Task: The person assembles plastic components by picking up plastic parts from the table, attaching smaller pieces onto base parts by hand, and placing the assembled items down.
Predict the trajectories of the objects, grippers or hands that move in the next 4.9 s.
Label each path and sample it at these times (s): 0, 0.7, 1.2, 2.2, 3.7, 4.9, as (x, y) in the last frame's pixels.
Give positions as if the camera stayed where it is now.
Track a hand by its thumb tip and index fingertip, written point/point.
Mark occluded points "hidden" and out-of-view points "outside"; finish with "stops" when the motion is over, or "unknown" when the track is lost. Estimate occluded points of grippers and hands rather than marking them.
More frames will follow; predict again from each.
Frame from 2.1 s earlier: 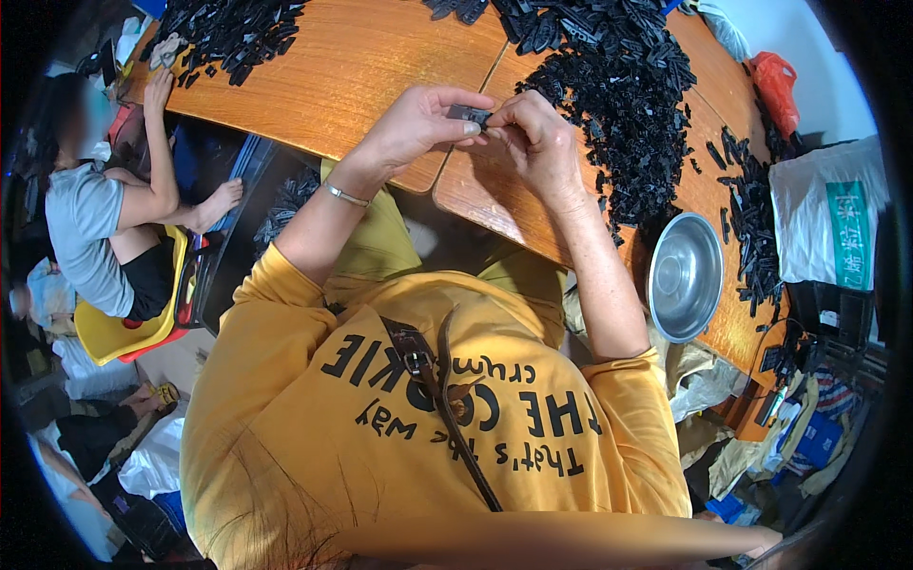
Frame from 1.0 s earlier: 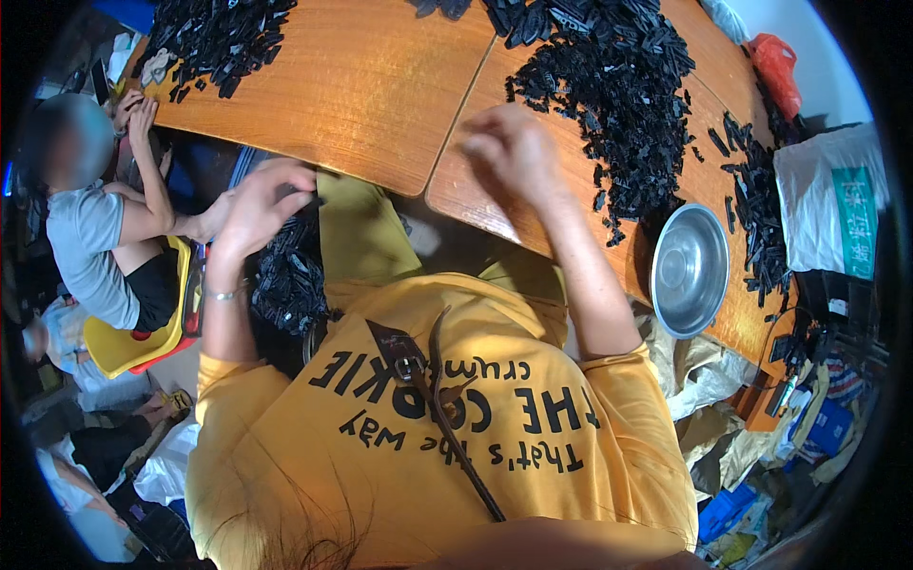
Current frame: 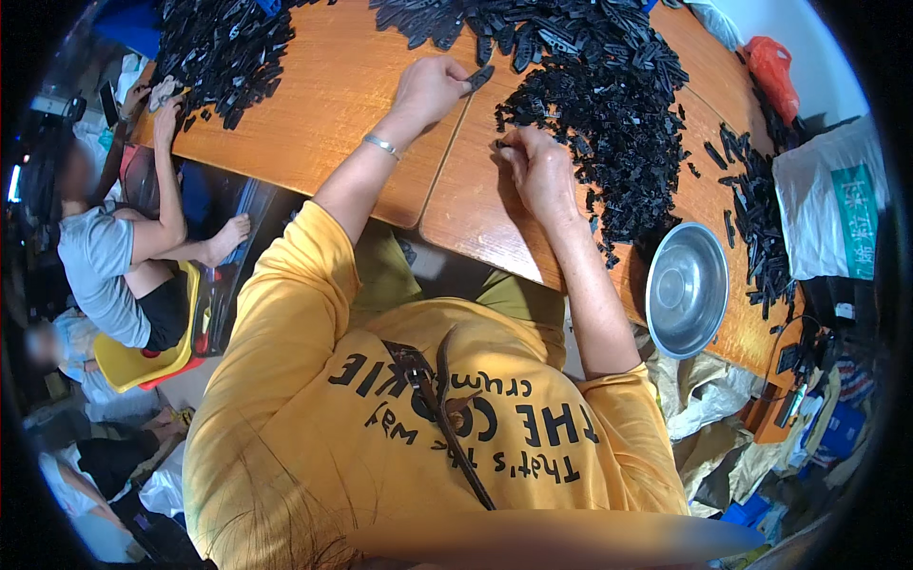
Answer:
black plastic clip base: (478, 80) (482, 109) (481, 117) (451, 167) hidden hidden
small black plastic piece: (501, 144) (495, 120) (483, 125) hidden hidden hidden
left hand: (461, 87)/(454, 81) (474, 112)/(484, 96) (464, 102)/(485, 100) (450, 176)/(461, 151) (471, 96)/(483, 75) (480, 110)/(493, 84)
right hand: (509, 152)/(512, 142) (499, 128)/(505, 120) (497, 137)/(499, 126) (457, 185)/(474, 172) (498, 104)/(510, 101) (494, 110)/(505, 108)

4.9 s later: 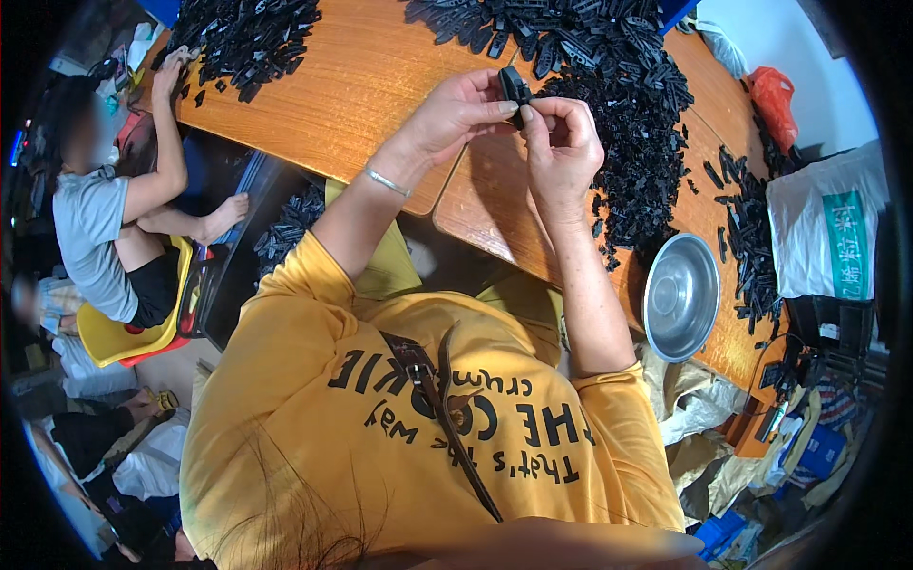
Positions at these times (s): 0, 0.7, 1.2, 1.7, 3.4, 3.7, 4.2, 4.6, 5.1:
black plastic clip base: (514, 95) (471, 114) hidden hidden hidden hidden hidden hidden hidden
black plastic clip base: hidden hidden hidden hidden (512, 109) (499, 112) (495, 116) (445, 132) hidden
small black plastic piece: hidden hidden hidden (517, 135) (521, 108) (521, 104) (504, 122) hidden hidden
left hand: (511, 107)/(524, 85) (483, 129)/(484, 122) (340, 158)/(338, 141) (504, 50)/(489, 42) (495, 103)/(509, 95) (495, 119)/(511, 98) (497, 127)/(505, 102) (453, 144)/(457, 128) (400, 105)/(400, 92)
right hand: (525, 109)/(536, 108) (463, 145)/(486, 141) (532, 125)/(534, 121) (525, 142)/(535, 138) (526, 114)/(537, 114) (521, 117)/(530, 115) (504, 129)/(516, 125) (438, 161)/(462, 158) (533, 109)/(532, 106)

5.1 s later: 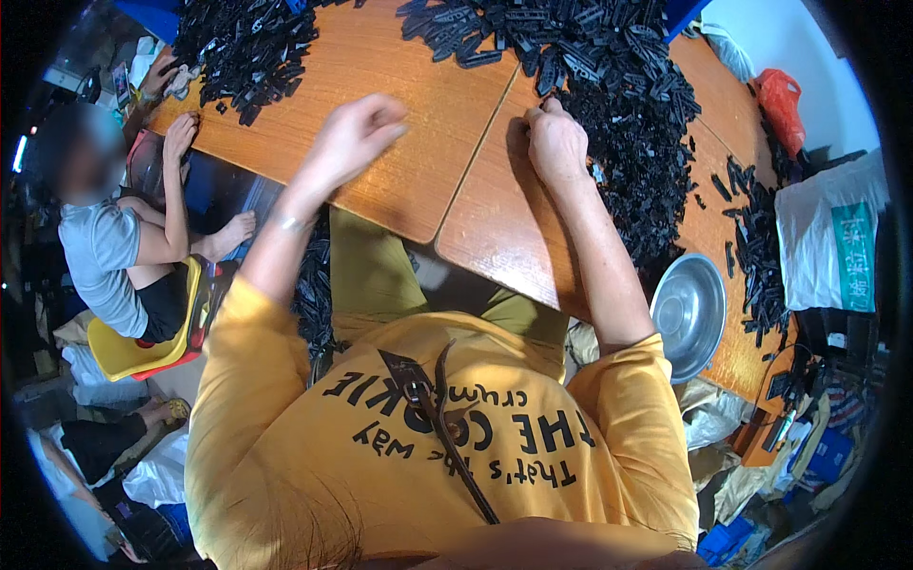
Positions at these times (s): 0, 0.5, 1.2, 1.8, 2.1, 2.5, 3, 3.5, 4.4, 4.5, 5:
black plastic clip base: (479, 58) (487, 67) (491, 131) (501, 130) (501, 130) (492, 133) (434, 153) hidden hidden hidden hidden
black plastic clip base: hidden hidden hidden hidden hidden hidden hidden (466, 48) (480, 79) (483, 93) (489, 115)
left hand: (397, 130)/(397, 115) (484, 67)/(478, 58) (489, 128)/(499, 121) (490, 126)/(503, 111) (493, 129)/(502, 111) (490, 138)/(495, 121) (439, 165)/(442, 146) (358, 170)/(357, 158) (475, 85)/(467, 76) (478, 99)/(470, 90) (481, 121)/(472, 109)
right hand: (534, 128)/(533, 124) (520, 144)/(529, 133) (522, 140)/(526, 140) (517, 140)/(527, 138) (515, 139)/(525, 137) (502, 151)/(514, 148) (426, 188)/(456, 186) (545, 145)/(549, 137) (523, 162)/(542, 151) (526, 161)/(546, 154) (543, 143)/(554, 149)

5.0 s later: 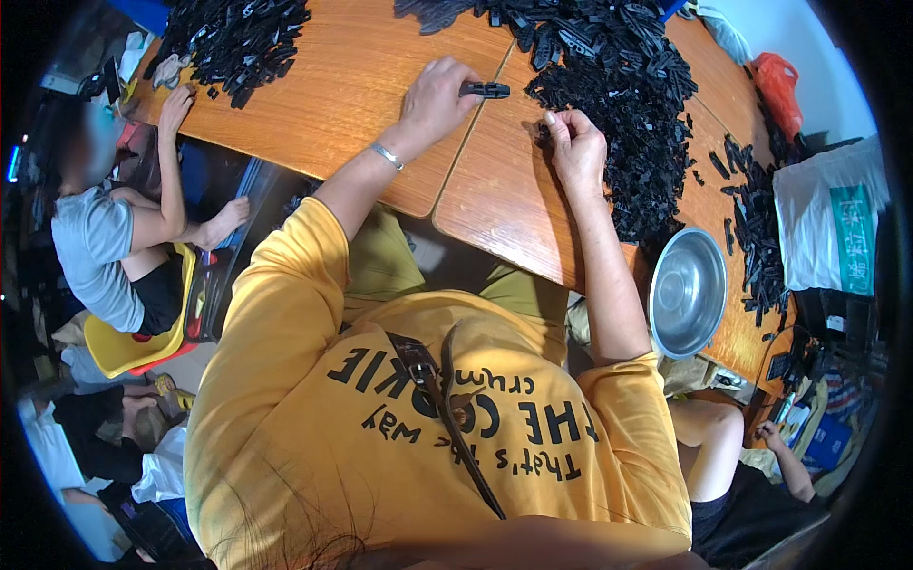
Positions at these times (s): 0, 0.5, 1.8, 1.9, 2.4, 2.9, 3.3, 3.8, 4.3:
black plastic clip base: (486, 90) (495, 114) (500, 132) (499, 129) (497, 131) (372, 182) hidden hidden hidden
black plastic clip base: hidden hidden hidden hidden hidden hidden hidden (445, 35) (481, 93)
small black plastic piece: (545, 123) (541, 120) (520, 119) (512, 122) hidden hidden hidden hidden hidden
small black plastic piece: (542, 138) (519, 143) (519, 143) (519, 143) (519, 143) (519, 143) (514, 150) (499, 163) (500, 104)
left hand: (478, 96)/(469, 84) (488, 117)/(481, 102) (497, 131)/(507, 108) (496, 132)/(503, 106) (500, 142)/(504, 110) (371, 185)/(381, 158) (389, 87)/(386, 75) (444, 37)/(438, 25) (468, 94)/(485, 82)
right hand: (542, 117)/(552, 124) (544, 121)/(546, 121) (525, 130)/(534, 130) (518, 131)/(528, 132) (504, 147)/(517, 145) (423, 192)/(437, 180) (520, 157)/(515, 148) (510, 167)/(505, 153) (507, 117)/(511, 106)

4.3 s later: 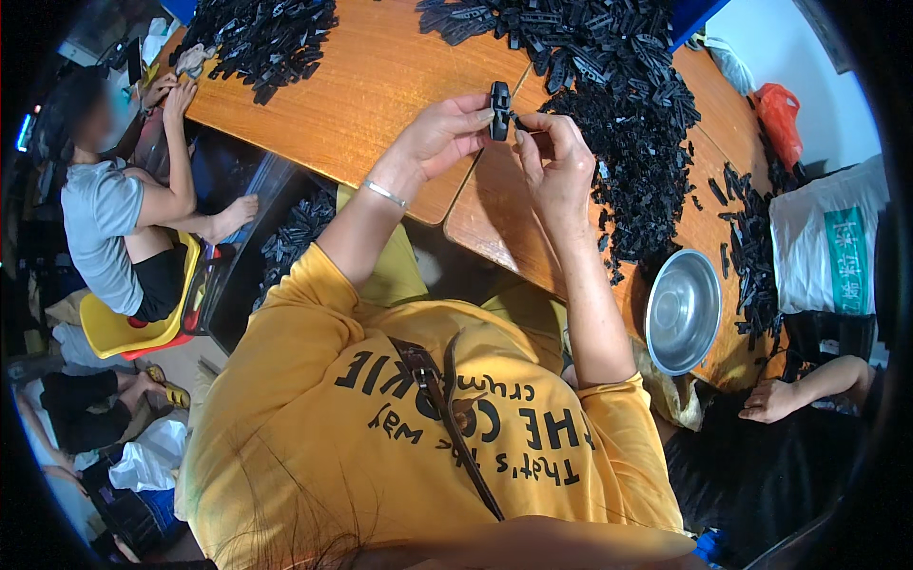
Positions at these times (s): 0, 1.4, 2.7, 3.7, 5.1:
black plastic clip base: (499, 111) (497, 142) (441, 179) hidden hidden
small black plastic piece: (518, 123) (503, 140) hidden hidden hidden
left hand: (487, 111)/(504, 101) (498, 117)/(512, 125) (437, 185)/(446, 166) (524, 57)/(529, 51) (513, 126)/(520, 109)
right hand: (523, 135)/(528, 125) (526, 152)/(520, 144) (456, 193)/(473, 183) (536, 141)/(543, 136) (535, 137)/(541, 134)

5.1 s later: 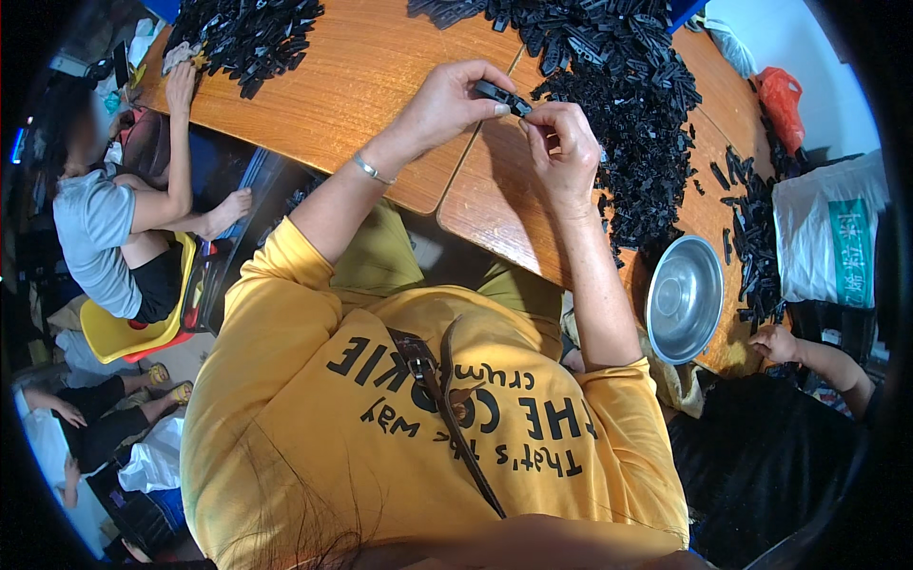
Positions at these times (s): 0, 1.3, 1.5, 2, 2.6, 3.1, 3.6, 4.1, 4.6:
black plastic clip base: hidden hidden hidden (457, 28) (503, 88) (506, 89) (496, 105) (434, 150) hidden
small black plastic piece: hidden (537, 93) (535, 93) (523, 112) (521, 87) (519, 92) hidden hidden hidden
left hand: (505, 110)/(513, 92) (320, 175)/(324, 161) (404, 61)/(402, 47) (452, 31)/(447, 20) (512, 99)/(511, 80) (508, 100)/(512, 74) (499, 119)/(511, 97) (430, 160)/(444, 132) (403, 86)/(402, 70)
right hand: (528, 121)/(535, 118) (525, 106)/(539, 96) (534, 101)/(543, 89) (533, 113)/(533, 109) (531, 94)/(542, 91) (526, 105)/(536, 102) (522, 116)/(522, 112) (434, 167)/(448, 155) (520, 120)/(534, 115)

